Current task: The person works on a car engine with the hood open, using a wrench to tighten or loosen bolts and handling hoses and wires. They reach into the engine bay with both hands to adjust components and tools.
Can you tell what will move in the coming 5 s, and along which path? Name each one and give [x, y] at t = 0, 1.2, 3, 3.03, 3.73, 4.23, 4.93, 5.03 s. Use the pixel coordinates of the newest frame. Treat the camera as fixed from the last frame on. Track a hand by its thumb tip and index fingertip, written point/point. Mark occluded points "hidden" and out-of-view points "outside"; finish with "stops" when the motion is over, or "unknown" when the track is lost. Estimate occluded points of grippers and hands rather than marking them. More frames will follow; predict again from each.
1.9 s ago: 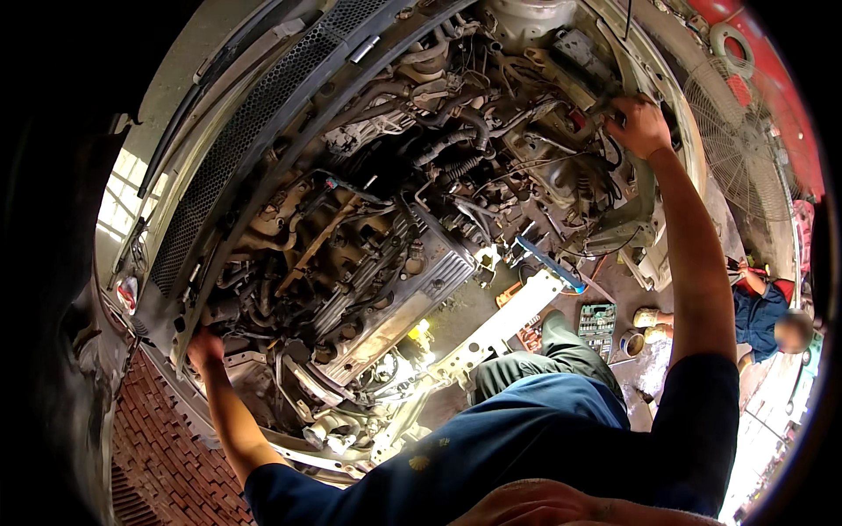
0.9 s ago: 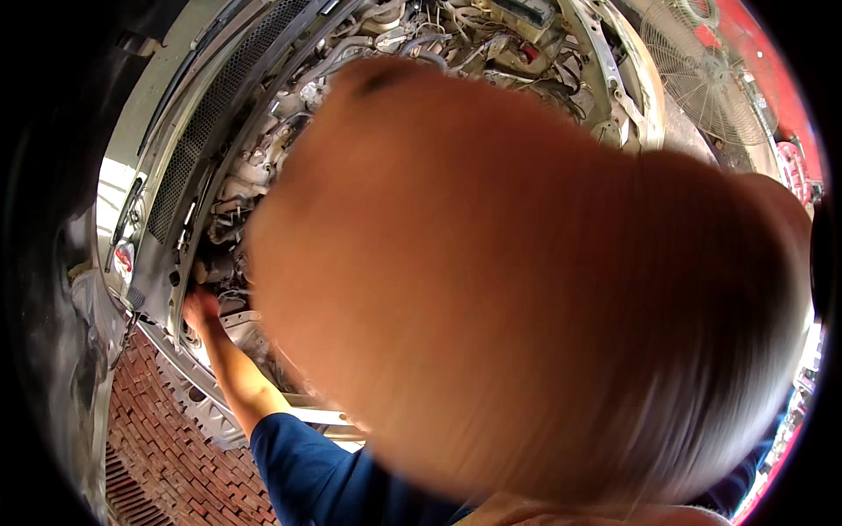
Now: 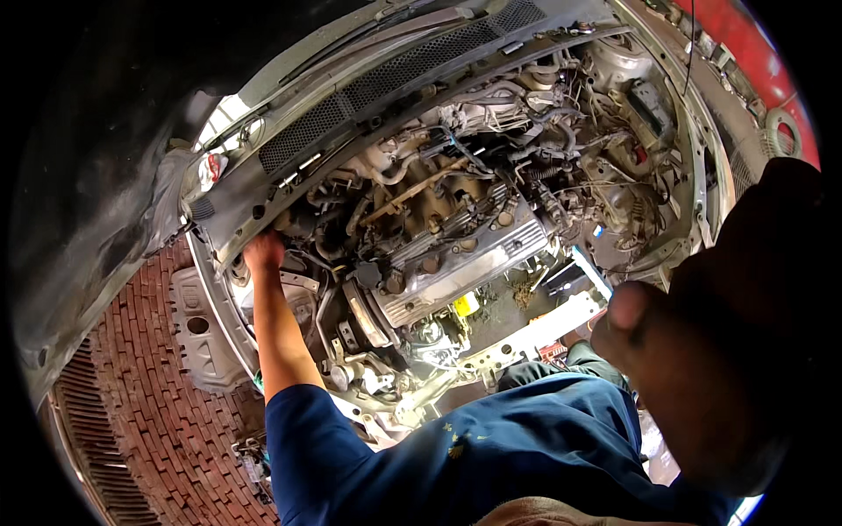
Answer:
left hand: [269, 224]/[261, 205] [260, 243]/[253, 222] [258, 254]/[248, 250] [258, 253]/[248, 249] [255, 253]/[245, 247] [259, 253]/[248, 240] [256, 254]/[246, 247] [258, 255]/[248, 248]
right hand: [619, 302]/[652, 270] [636, 272]/[642, 254] [568, 127]/[564, 127] [570, 127]/[566, 127] [573, 115]/[565, 103] [595, 124]/[583, 118] [567, 99]/[565, 101] [566, 101]/[565, 102]

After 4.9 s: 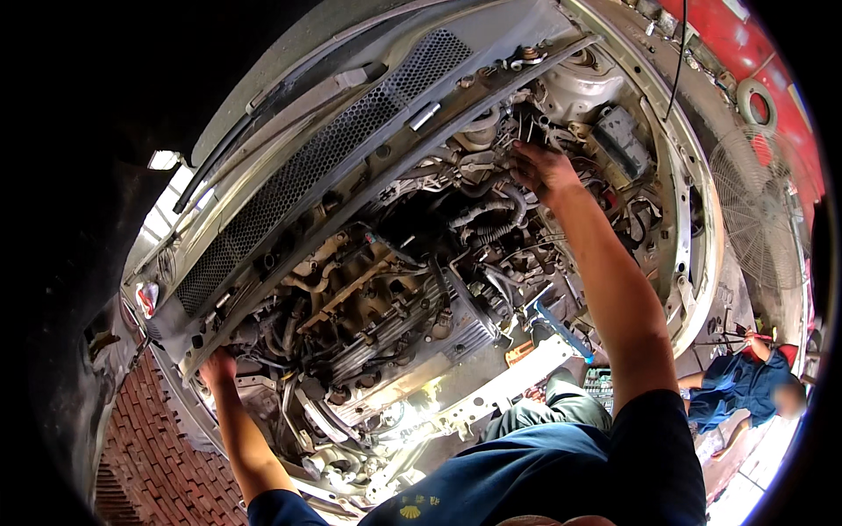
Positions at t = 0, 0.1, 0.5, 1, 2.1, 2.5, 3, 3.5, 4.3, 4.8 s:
left hand: [222, 344]/[212, 336] [225, 343]/[214, 336] [226, 341]/[216, 337] [222, 344]/[213, 341] [218, 342]/[211, 342] [212, 345]/[207, 353] [214, 350]/[207, 361] [217, 347]/[210, 358] [213, 343]/[207, 352] [207, 343]/[199, 344]
right hand: [520, 143]/[518, 143] [519, 145]/[518, 144] [523, 149]/[520, 143] [528, 150]/[521, 144] [543, 269]/[542, 264] [522, 275]/[523, 271] [546, 253]/[544, 254] [556, 266]/[547, 264] [544, 291]/[539, 289] [611, 339]/[611, 330]

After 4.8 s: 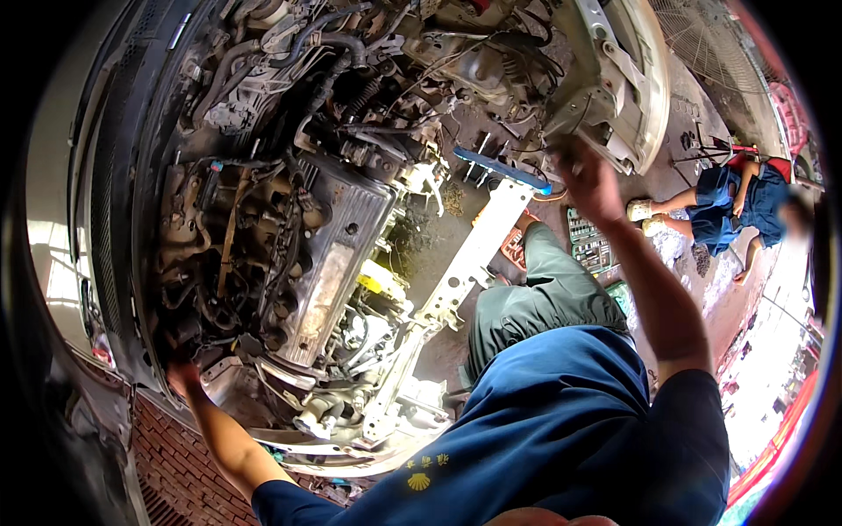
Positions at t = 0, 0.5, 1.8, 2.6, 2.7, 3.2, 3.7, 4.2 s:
black cable with metal terminal: hidden hidden [468, 130] [502, 138] [526, 134] [494, 139] [461, 143] [475, 93]
left hand: [182, 355]/[177, 361] [358, 375]/[345, 361] [464, 116]/[468, 116] [473, 99]/[496, 89] [492, 96]/[510, 85] [469, 122]/[492, 105] [439, 130]/[455, 97] [473, 92]/[473, 77]
right hand: [555, 155]/[550, 144] [585, 16]/[586, 5] [588, 24]/[588, 3] [584, 18]/[585, 2] [582, 16]/[582, 1] [583, 18]/[584, 2] [582, 18]/outside [582, 16]/outside

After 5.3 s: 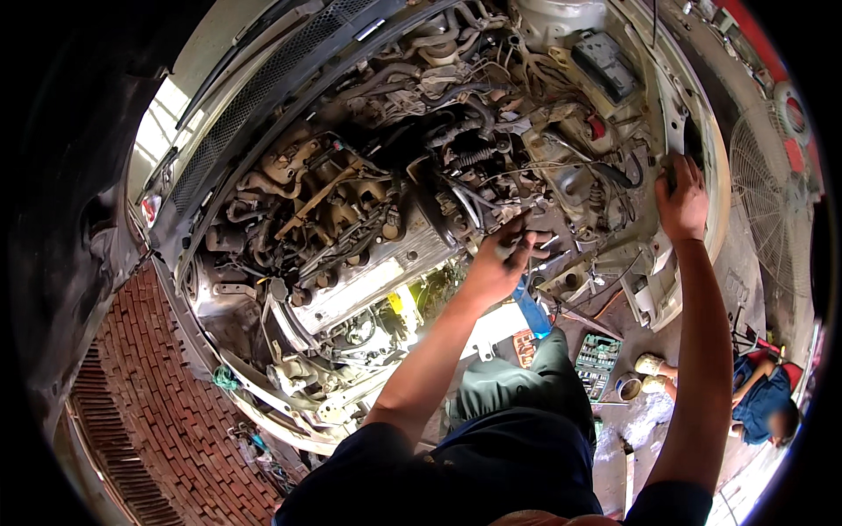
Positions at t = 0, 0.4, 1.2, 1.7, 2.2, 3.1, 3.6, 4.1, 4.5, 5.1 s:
black cable with metal terminal: [533, 239] [592, 191] [631, 208] [621, 195] [625, 190] [627, 184] [606, 193] stops
thin wire with plug connector: [537, 164] [537, 164] [537, 164] [537, 164] [537, 164] [537, 164] [543, 166] [569, 160] [578, 186] [538, 245]
left hand: [537, 236]/[534, 215] [598, 187]/[585, 188] [638, 216]/[632, 211] [634, 213]/[633, 205] [648, 203]/[643, 201] [622, 191]/[623, 178] [579, 185]/[574, 167] [584, 187]/[575, 158] [572, 218]/[568, 190] [553, 280]/[559, 256]

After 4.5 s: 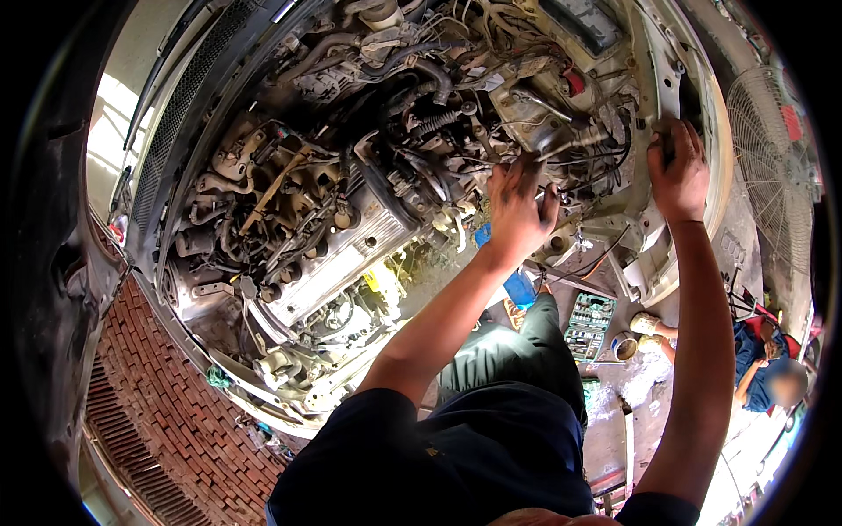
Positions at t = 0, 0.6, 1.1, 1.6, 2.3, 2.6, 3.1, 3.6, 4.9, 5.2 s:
thin wire with plug connector: [555, 151] [504, 227] [416, 180] [400, 191] [389, 238] [396, 238] [417, 232] [419, 222] stops
left hand: [548, 188]/[543, 157] [524, 265]/[529, 239] [414, 201]/[387, 169] [414, 198]/[391, 189] [388, 254]/[372, 240] [392, 260]/[370, 243] [409, 267]/[396, 251] [394, 285]/[374, 267] [258, 229]/[247, 225] [255, 232]/[242, 228]
right hand: [661, 139]/[664, 119] [662, 135]/[665, 121] [663, 133]/[668, 119] [663, 136]/[668, 115] [669, 130]/[672, 114] [668, 129]/[668, 113] [669, 126]/[674, 109] [673, 124]/[682, 105] [679, 119]/[690, 101] unknown

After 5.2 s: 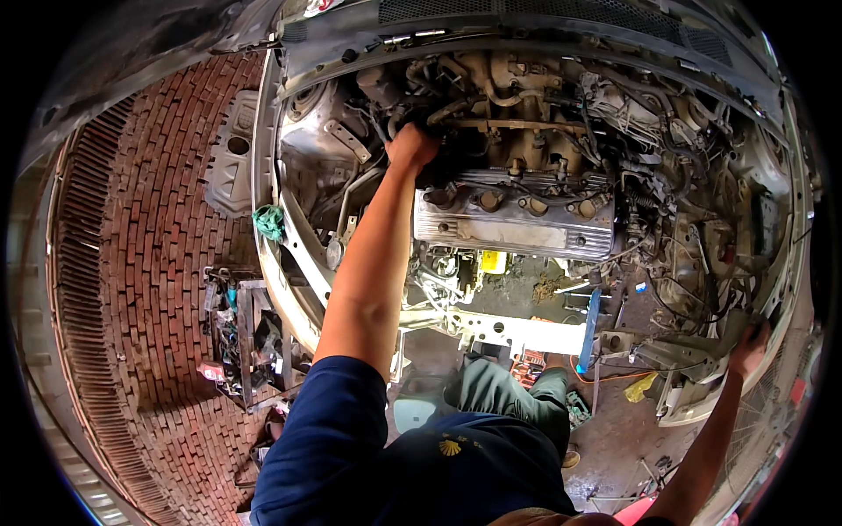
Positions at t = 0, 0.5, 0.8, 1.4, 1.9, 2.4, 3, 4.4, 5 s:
left hand: [439, 135]/[423, 119] [434, 128]/[418, 126] [438, 127]/[430, 117] [419, 128]/[417, 132] [352, 140]/[382, 119] [405, 204]/[417, 200] [559, 186]/[551, 179] [557, 246]/[553, 203] [560, 247]/[558, 207]

